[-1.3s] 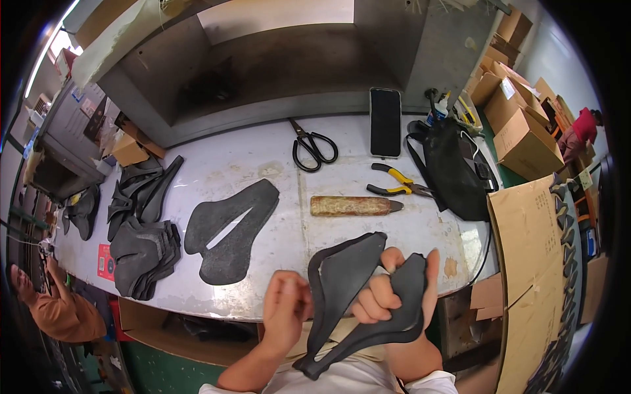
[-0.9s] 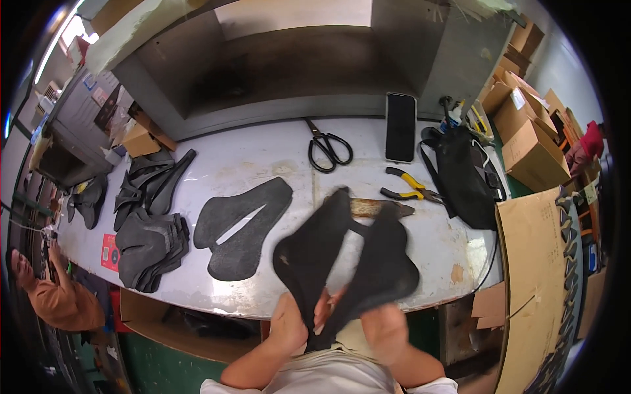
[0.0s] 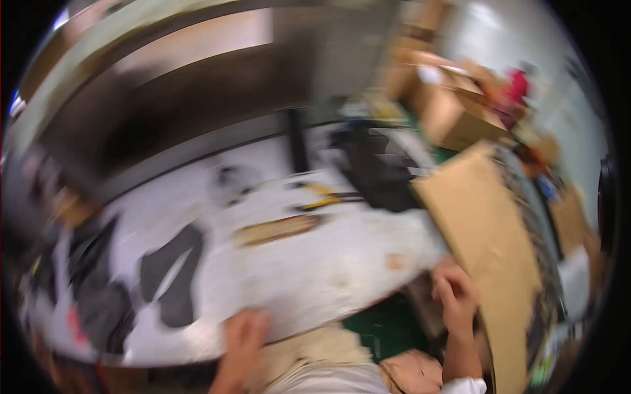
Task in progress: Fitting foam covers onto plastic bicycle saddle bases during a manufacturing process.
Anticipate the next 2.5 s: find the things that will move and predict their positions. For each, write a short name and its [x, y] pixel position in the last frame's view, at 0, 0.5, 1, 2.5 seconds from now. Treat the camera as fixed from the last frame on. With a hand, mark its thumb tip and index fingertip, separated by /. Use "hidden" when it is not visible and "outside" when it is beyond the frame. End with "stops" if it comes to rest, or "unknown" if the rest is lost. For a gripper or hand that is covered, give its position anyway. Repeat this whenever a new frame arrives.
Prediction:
black V-shaped saddle base piece: hidden [532, 303] [545, 263] [238, 267]
left hand: [254, 314]/[258, 324] [243, 304]/[243, 313] [242, 304]/[243, 310] [236, 306]/[248, 309]
right hand: [436, 279]/[434, 278] [527, 327]/[525, 326] [529, 288]/[523, 293] [309, 343]/[310, 346]

